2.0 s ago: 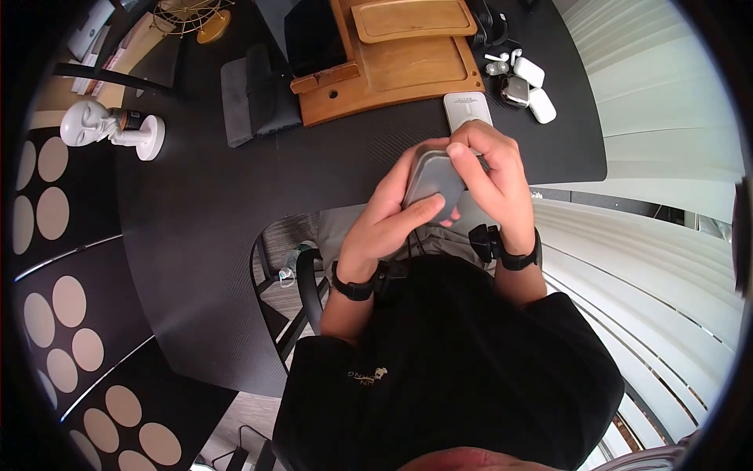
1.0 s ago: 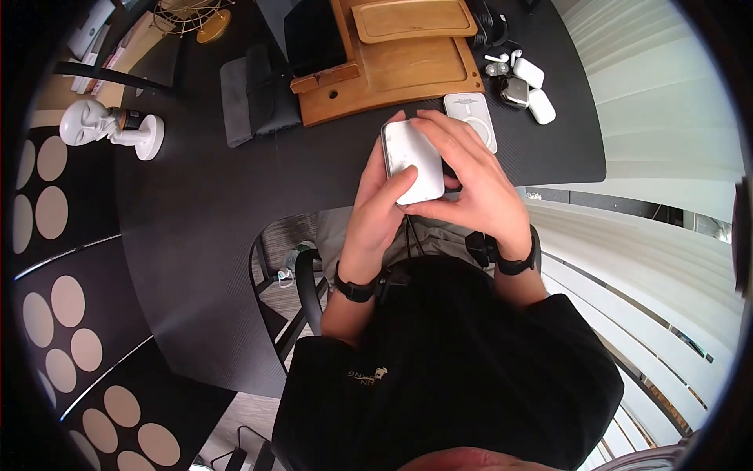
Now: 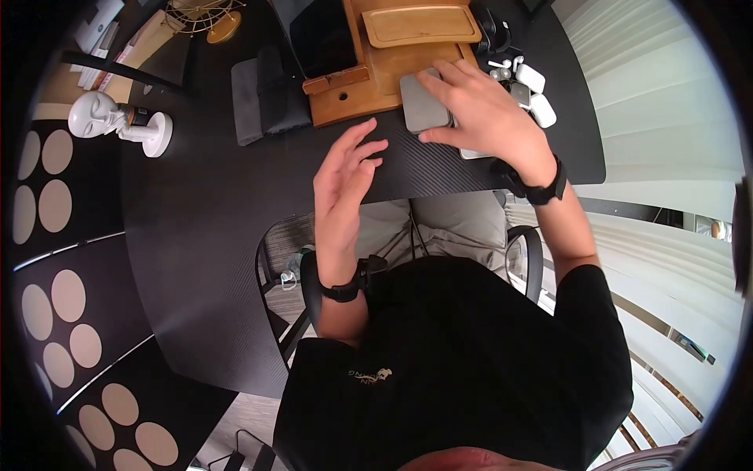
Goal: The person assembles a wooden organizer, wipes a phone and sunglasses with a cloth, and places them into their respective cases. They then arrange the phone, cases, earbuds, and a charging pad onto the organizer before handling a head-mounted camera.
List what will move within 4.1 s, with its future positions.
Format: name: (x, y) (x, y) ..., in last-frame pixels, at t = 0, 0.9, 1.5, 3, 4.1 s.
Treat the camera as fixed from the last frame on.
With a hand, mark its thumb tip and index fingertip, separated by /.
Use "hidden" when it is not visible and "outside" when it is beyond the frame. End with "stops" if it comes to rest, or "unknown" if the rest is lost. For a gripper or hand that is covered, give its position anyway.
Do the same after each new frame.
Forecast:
flat gray metallic power bank: (426, 101) (395, 67) stops
white magnetic charging pad: (474, 147) (470, 127) (471, 112) (441, 58) (441, 58)
dark metallic earbud case: (519, 94) (519, 94) hidden (518, 101) (392, 139)
left hand: (368, 161)/(363, 121) (364, 166)/(372, 134) (366, 165)/(373, 136) (370, 160)/(380, 136) (372, 132)/(394, 114)
right hand: (433, 133)/(425, 74) (473, 159)/(459, 101) (481, 148)/(462, 92) (522, 117)/(526, 81) (510, 85)/(511, 77)

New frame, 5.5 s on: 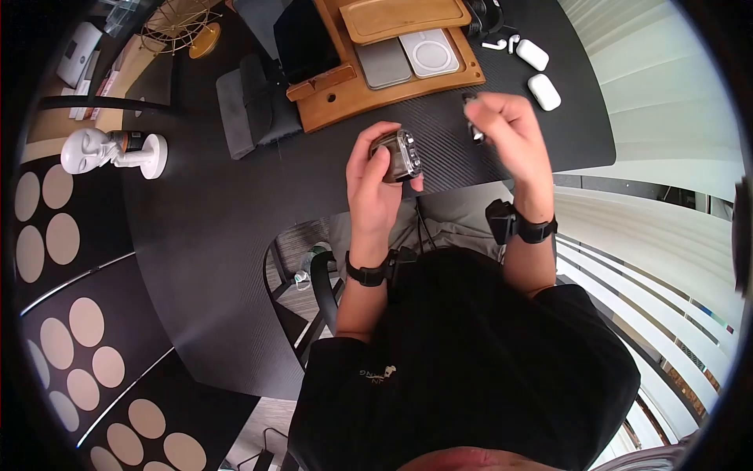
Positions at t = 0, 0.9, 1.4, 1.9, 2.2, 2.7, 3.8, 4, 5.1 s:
dark metallic earbud case: (397, 157) (407, 137) (386, 104) (370, 12) stops
white AirPods case: (532, 54) (532, 54) (532, 54) (532, 54) (532, 54) (532, 54) (422, 187) (429, 194) (404, 129)
white earbud: (495, 45) (495, 45) (495, 45) (495, 45) (495, 45) (495, 45) (495, 45) (495, 45) (469, 67)
left hand: (379, 147)/(398, 126) (396, 142)/(390, 108) (378, 140)/(378, 105) (367, 199)/(363, 172) (360, 202)/(363, 180) (387, 188)/(391, 171) (421, 192)/(422, 173) (419, 207)/(427, 179) (399, 141)/(406, 116)
right hand: (464, 111)/(478, 135) (418, 136)/(428, 113) (402, 129)/(380, 70) (372, 32)/outside (485, 26)/outside (533, 106)/(547, 88) (454, 208)/(431, 161) (466, 214)/(433, 164) (489, 74)/(487, 65)

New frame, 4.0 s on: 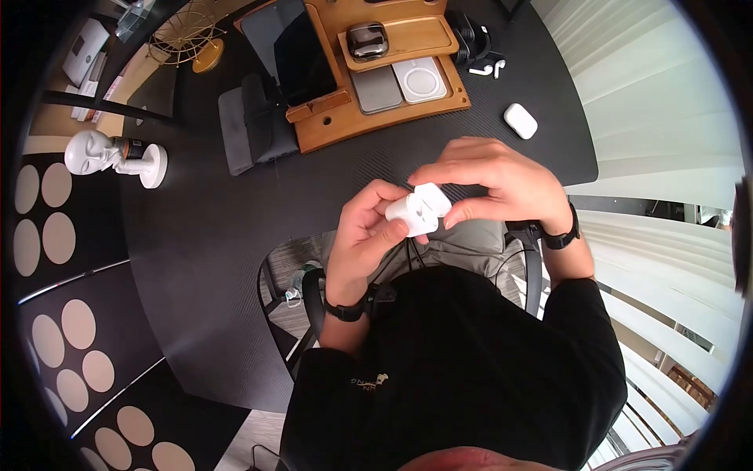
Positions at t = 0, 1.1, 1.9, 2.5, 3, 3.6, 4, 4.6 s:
white AirPods case: (415, 212) (389, 153) (398, 163) (401, 160) (400, 160) stops
white earbud: (481, 71) (453, 95) (408, 153) (397, 157) (395, 156) hidden hidden hidden
white earbud: (499, 67) (499, 67) (499, 67) (501, 84) (467, 99) (422, 148) (410, 156) (411, 151)
left hand: (406, 224)/(413, 198) (388, 163)/(395, 140) (406, 175)/(403, 148) (406, 176)/(405, 148) (404, 175)/(405, 149) (395, 171)/(406, 153) (396, 171)/(405, 152) unknown
right hand: (448, 230)/(419, 185) (472, 101)/(471, 92) (416, 161)/(412, 147) (513, 81)/(512, 64) (475, 104)/(475, 92) (431, 156)/(430, 145) (433, 161)/(430, 150) (427, 157)/(420, 141)

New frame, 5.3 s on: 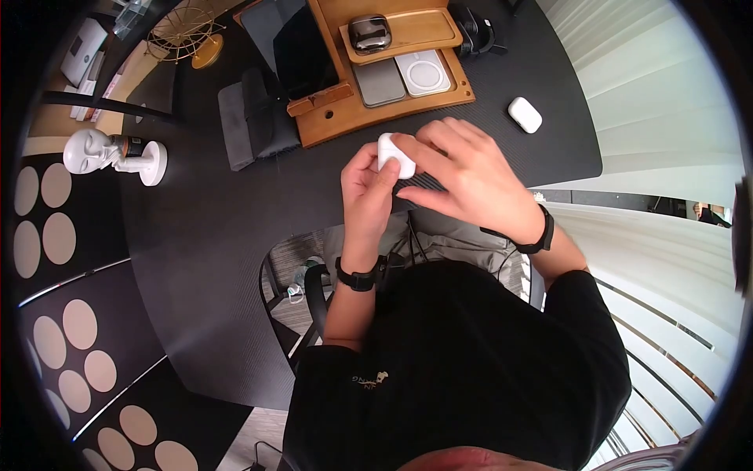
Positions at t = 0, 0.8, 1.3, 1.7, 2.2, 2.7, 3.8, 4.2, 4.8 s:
white AirPods case: (397, 155) (406, 26) (416, 26) (416, 25) (408, 20) stops
white oblong earbud case: (525, 114) (525, 120) (526, 122) (518, 125) (484, 45) (435, 18) stops
black head-mounted camera: (473, 31) (473, 31) (473, 31) (473, 31) (473, 31) hidden (510, 55) (493, 79) (391, 158)
left hand: (393, 162)/(400, 144) (392, 163)/(407, 144) (429, 172)/(418, 137) (427, 85)/(417, 32) (429, 78)/(413, 25) (425, 79)/(412, 25) (465, 116)/(470, 59) (494, 88)/(479, 54) (376, 158)/(383, 125)
right hand: (412, 187)/(404, 146) (418, 41)/(415, 8) (528, 149)/(522, 105) (517, 148)/(512, 106) (488, 75)/(478, 28) (448, 41)/(433, 5) (525, 56)/(532, 43) (519, 90)/(522, 56) (436, 135)/(428, 96)

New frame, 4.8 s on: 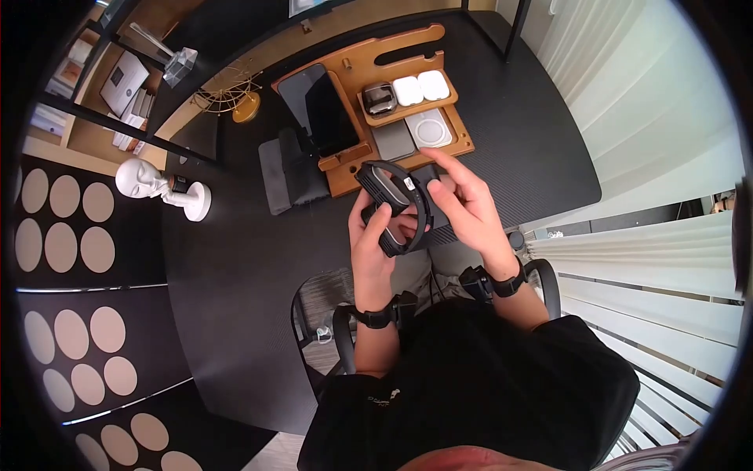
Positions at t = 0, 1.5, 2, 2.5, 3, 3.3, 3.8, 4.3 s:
black head-mounted camera: (398, 205) (406, 198) (406, 201) (406, 201) (406, 200) (407, 199) (408, 200) (415, 200)
left hand: (386, 205)/(393, 179) (386, 196)/(402, 180) (394, 202)/(397, 180) (396, 202)/(395, 178) (399, 198)/(399, 176) stops

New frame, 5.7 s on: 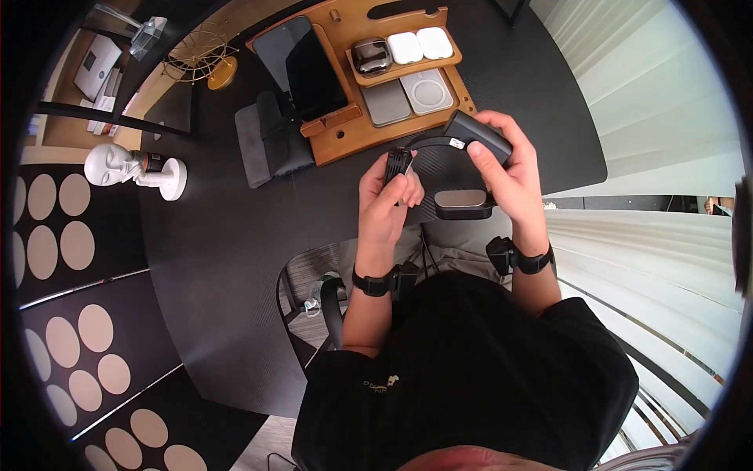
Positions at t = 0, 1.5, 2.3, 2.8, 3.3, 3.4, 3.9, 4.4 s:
black head-mounted camera: (451, 162) (418, 172) (463, 140) (471, 138) (471, 142) (463, 144) (437, 178) (456, 170)
left hand: (400, 175)/(416, 152) (401, 175)/(409, 167) (461, 217)/(455, 196) (451, 201)/(448, 185) (454, 205)/(448, 192) (453, 213)/(448, 195) (420, 185)/(405, 179) (455, 195)/(420, 160)
right hand: (467, 147)/(471, 123) (441, 161)/(426, 126) (522, 116)/(477, 80) (529, 121)/(491, 86) (523, 121)/(485, 93) (520, 119)/(482, 95) (484, 150)/(442, 134) (475, 159)/(481, 128)

